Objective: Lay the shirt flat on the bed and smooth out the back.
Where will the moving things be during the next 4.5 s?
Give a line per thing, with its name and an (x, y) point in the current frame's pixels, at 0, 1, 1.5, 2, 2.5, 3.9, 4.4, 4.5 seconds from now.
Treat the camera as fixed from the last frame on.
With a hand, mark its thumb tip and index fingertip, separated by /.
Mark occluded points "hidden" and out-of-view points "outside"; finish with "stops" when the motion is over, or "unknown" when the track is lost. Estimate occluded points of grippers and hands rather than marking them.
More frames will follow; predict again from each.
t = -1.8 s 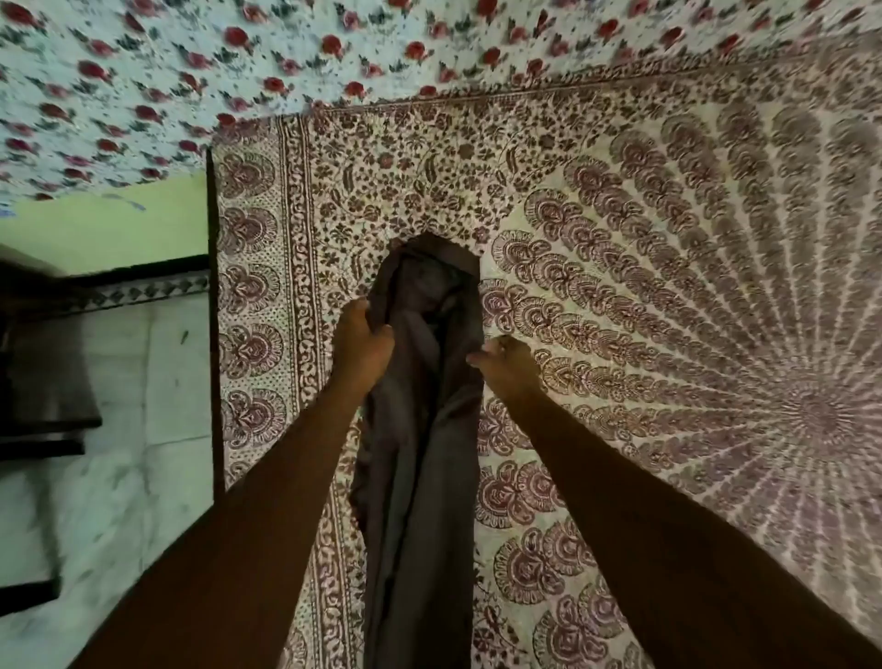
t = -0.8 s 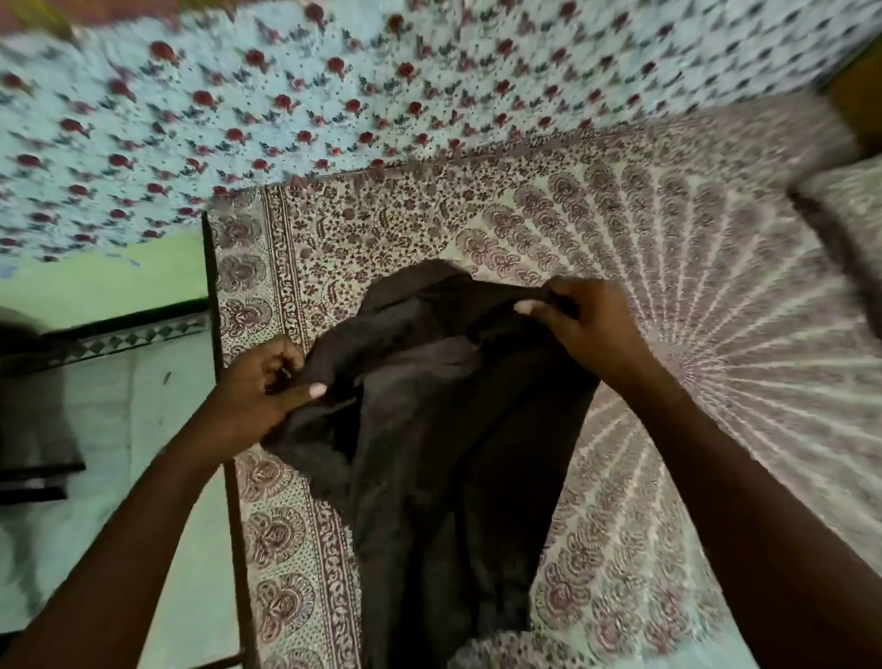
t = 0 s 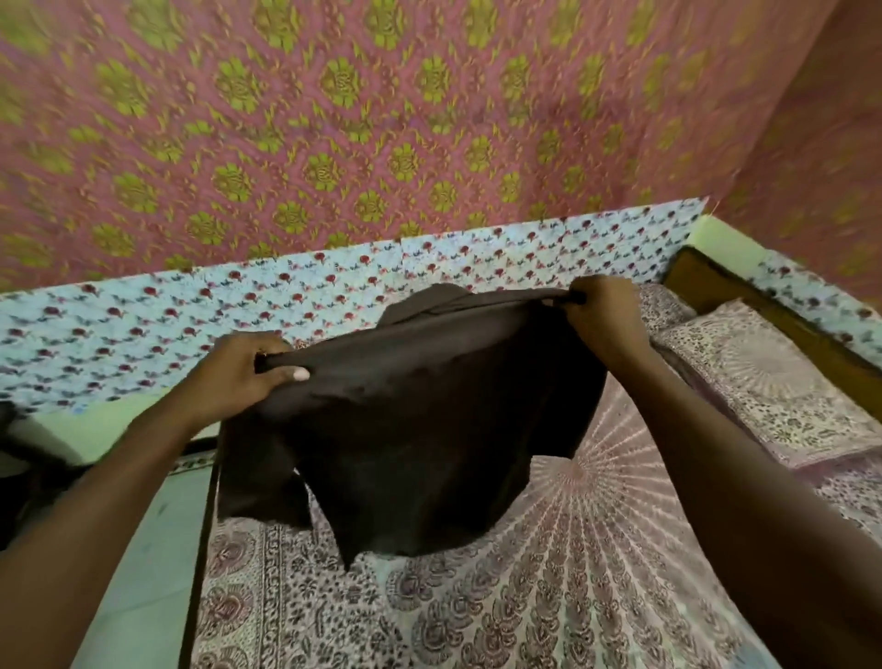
dark brown long-sleeved shirt: (413, 428) (600, 433) (699, 601) (668, 583) (571, 462) (496, 456) (491, 442) (491, 444)
left hand: (307, 371)/(295, 374) (415, 355)/(406, 368) (507, 576)/(499, 573) (450, 449)/(435, 445) (429, 390)/(421, 388) (449, 387)/(443, 388) (452, 378)/(443, 374) (464, 400)/(453, 392)
right hand: (557, 301)/(571, 317) (772, 301)/(746, 290) outside/(858, 407) (819, 398)/(791, 386) (656, 358)/(644, 346) (499, 384)/(497, 383) (490, 385)/(490, 376) (482, 410)/(480, 395)

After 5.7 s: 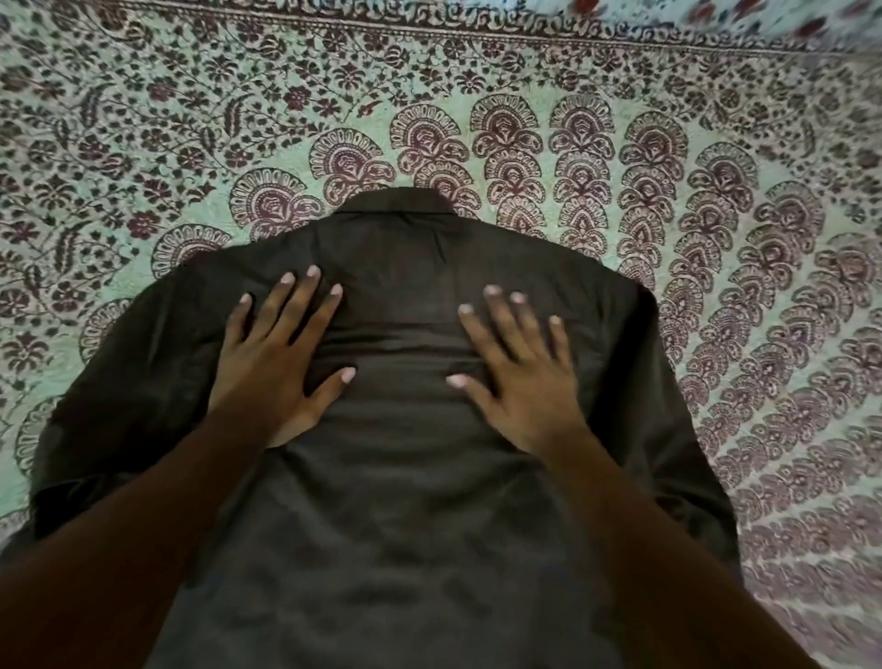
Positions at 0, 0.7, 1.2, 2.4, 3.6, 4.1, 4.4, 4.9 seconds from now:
dark brown long-sleeved shirt: (400, 483) (413, 490) (409, 496) (376, 540) (380, 569) (389, 573) (399, 559) (408, 543)
left hand: (347, 366)/(328, 286) (346, 364)/(328, 285) (346, 365)/(328, 286) (111, 488)/(89, 472) (295, 522)/(258, 405) (318, 530)/(284, 442) (327, 496)/(288, 408) (351, 465)/(319, 377)
right hand: (459, 369)/(478, 305) (618, 332)/(665, 299) (558, 360)/(620, 328) (322, 401)/(358, 345) (344, 486)/(363, 414) (392, 427)/(422, 368) (388, 426)/(421, 365) (374, 397)/(389, 341)

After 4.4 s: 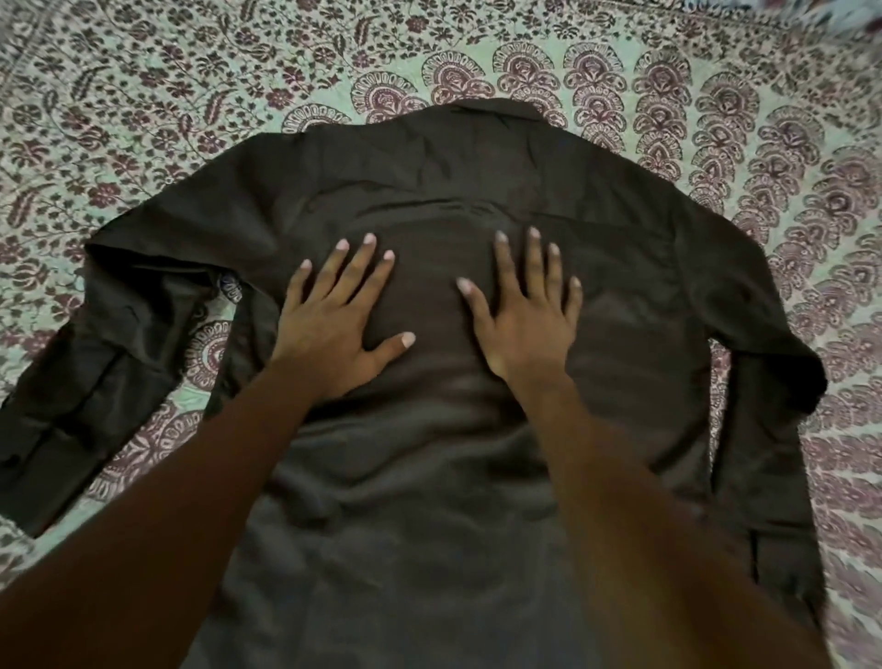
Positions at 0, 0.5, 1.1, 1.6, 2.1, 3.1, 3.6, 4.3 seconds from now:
dark brown long-sleeved shirt: (462, 414) (468, 408) (459, 418) (467, 452) (454, 474) (447, 490) stops
left hand: (409, 334)/(385, 253) (432, 313)/(414, 235) (416, 481)/(397, 388) (383, 524)/(359, 431) (342, 625)/(286, 500) outside/(288, 501) outside/(292, 503) outside
right hand: (472, 282)/(504, 239) (458, 262)/(476, 219) (485, 369)/(511, 316) (490, 424)/(539, 369) (528, 557)/(607, 505) outside (522, 529)/(572, 470) outside/(320, 570)

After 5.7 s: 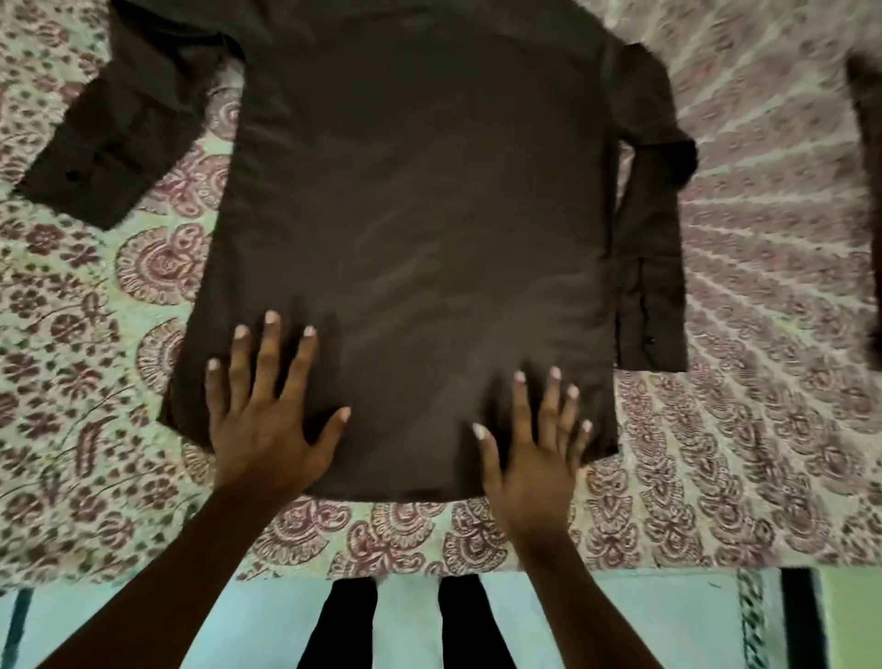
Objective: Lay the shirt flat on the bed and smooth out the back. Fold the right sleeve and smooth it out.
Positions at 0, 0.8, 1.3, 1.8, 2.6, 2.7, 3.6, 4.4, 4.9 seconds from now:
dark brown long-sleeved shirt: (420, 214) (420, 214) (420, 214) (420, 214) (496, 200) (513, 194) (694, 155) outside (813, 139)
left hand: (344, 409)/(303, 334) (318, 432)/(244, 368) (405, 430)/(395, 357) (529, 472)/(540, 403) (695, 367)/(605, 289) (685, 372)/(601, 292) (783, 229)/(776, 179) (801, 171)/(771, 143) (806, 202)/(779, 157)
right hand: (483, 425)/(524, 379) (383, 373)/(390, 318) (475, 410)/(500, 359) (587, 447)/(602, 401) (745, 335)/(759, 332) (775, 344)/(804, 341) outside outside outside

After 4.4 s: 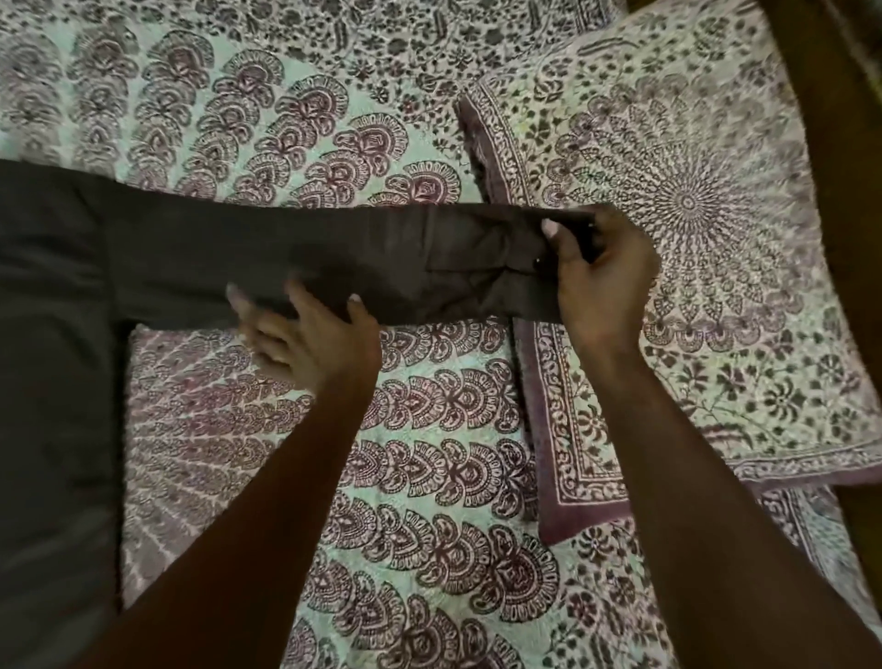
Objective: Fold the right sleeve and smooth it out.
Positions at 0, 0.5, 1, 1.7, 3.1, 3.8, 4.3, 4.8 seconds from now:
dark brown long-sleeved shirt: (48, 414) (84, 398) outside (17, 372) stops
left hand: (354, 301)/(301, 280) (411, 315)/(366, 268) (363, 293)/(359, 266) (57, 308)/(27, 268) (62, 304)/(31, 263) (285, 306)/(262, 245) (296, 311)/(266, 242) (355, 320)/(331, 254)
right hand: (558, 222)/(558, 223) (544, 257)/(563, 228) (439, 308)/(463, 296) (42, 263)/(37, 216) (242, 286)/(266, 236) (358, 296)/(379, 251) (406, 298)/(431, 250) (428, 311)/(452, 257)

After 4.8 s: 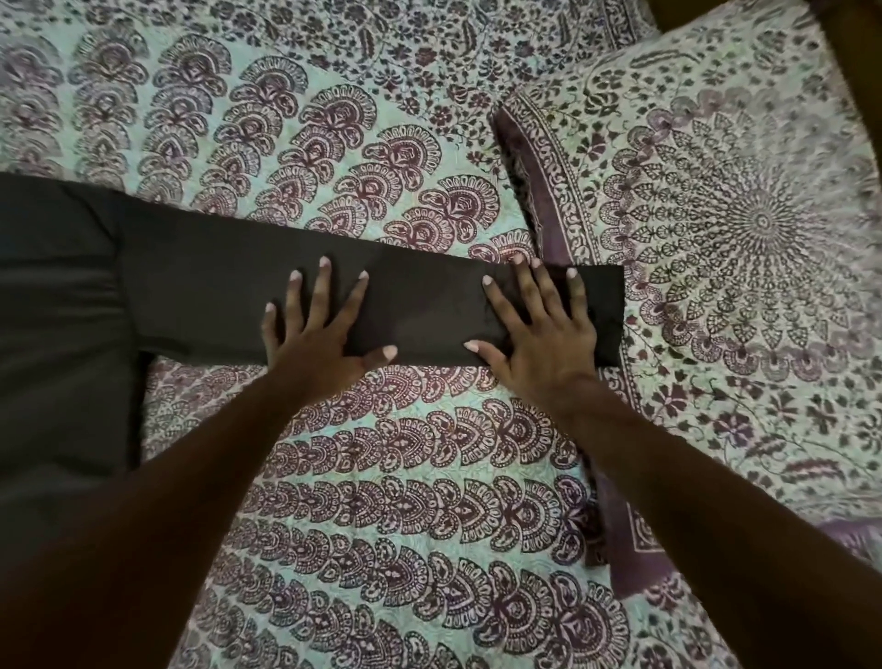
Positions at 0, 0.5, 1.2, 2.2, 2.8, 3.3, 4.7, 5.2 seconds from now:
left hand: (396, 348)/(365, 274) (397, 348)/(366, 274) (182, 325)/(168, 288) outside outside outside outside outside
right hand: (475, 336)/(495, 277) (458, 350)/(508, 279) (363, 354)/(383, 305) (22, 515)/(28, 435) outside/(29, 593) outside outside outside

